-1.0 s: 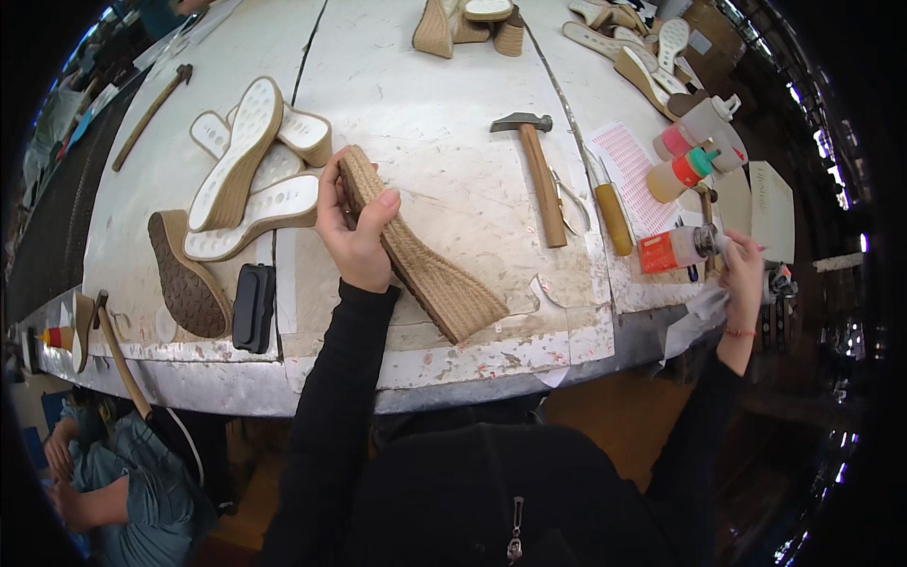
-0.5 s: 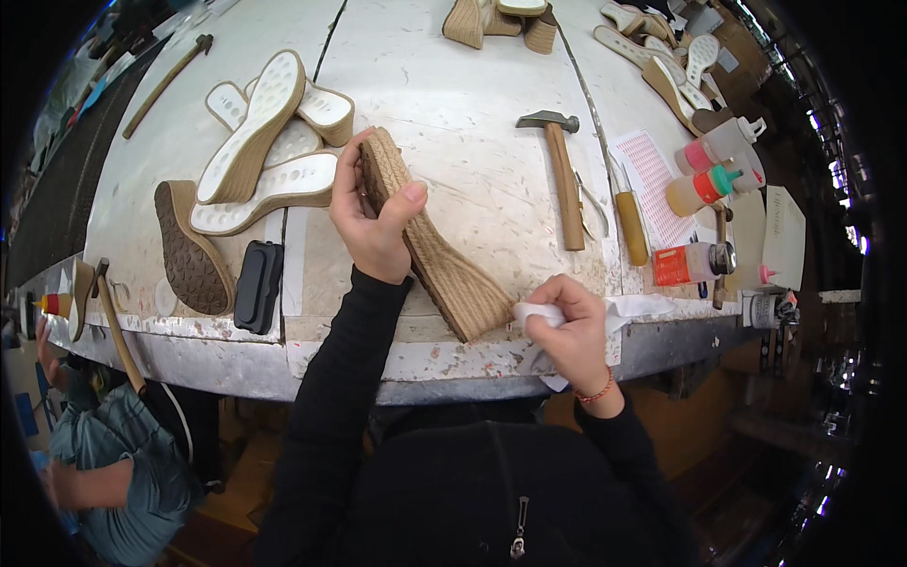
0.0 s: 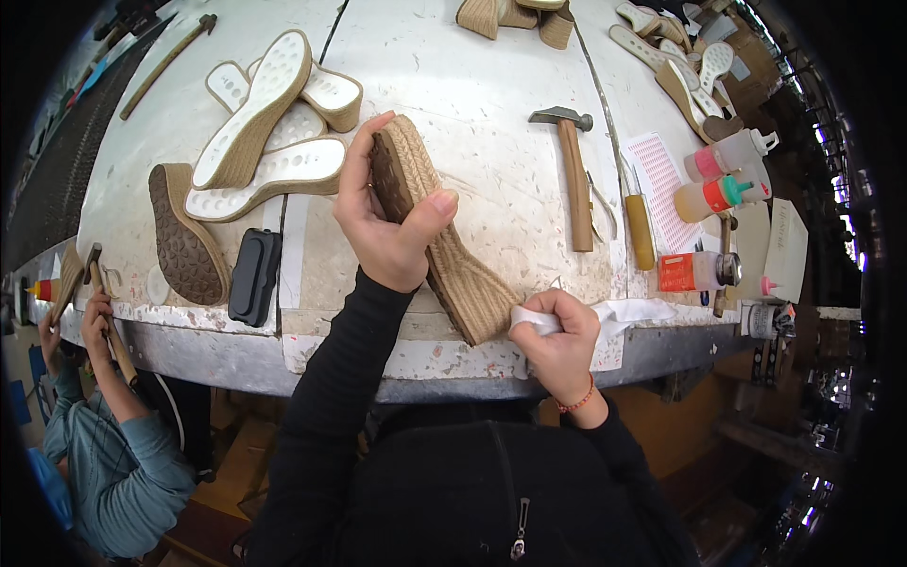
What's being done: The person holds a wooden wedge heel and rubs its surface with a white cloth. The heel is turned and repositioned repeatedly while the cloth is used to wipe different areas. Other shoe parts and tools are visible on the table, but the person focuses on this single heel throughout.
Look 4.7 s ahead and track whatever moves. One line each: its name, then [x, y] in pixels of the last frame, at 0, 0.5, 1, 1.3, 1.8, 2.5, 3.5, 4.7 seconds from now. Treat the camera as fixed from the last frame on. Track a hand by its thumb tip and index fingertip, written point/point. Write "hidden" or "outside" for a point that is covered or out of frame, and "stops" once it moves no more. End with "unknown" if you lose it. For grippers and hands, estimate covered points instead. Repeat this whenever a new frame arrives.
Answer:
left hand: [444, 193]/[388, 118] [438, 187]/[385, 117] [431, 183]/[378, 116] [430, 183]/[376, 114] [425, 179]/[374, 115] [428, 182]/[372, 113] stops

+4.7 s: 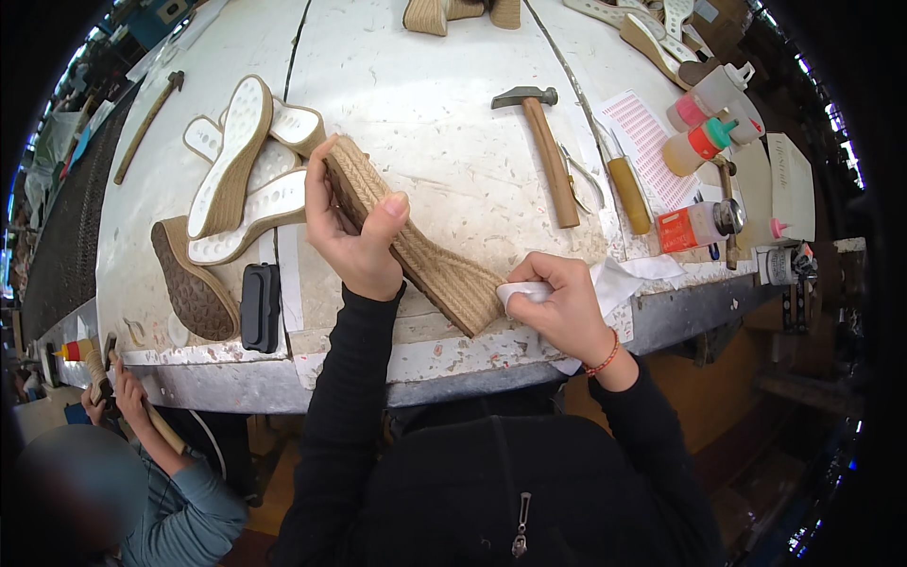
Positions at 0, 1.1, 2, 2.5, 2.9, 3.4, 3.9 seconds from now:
jute-wrapped wedge sole with white top: [415, 251] [404, 244] [415, 258] [380, 257] [317, 71] outside outside
white cloth: [601, 286] [593, 282] [596, 245] stops
left hand: [392, 193]/[337, 140] [368, 179]/[329, 144] [385, 197]/[350, 148] [296, 199]/[303, 180] [295, 148]/[289, 138] outside [491, 77]/[471, 63]
right hand: [513, 293]/[515, 288] [500, 268]/[504, 272] [489, 200]/[494, 214] [481, 170]/[485, 188] [475, 180]/[479, 191] [465, 187]/[467, 190] [465, 191]/[467, 193]

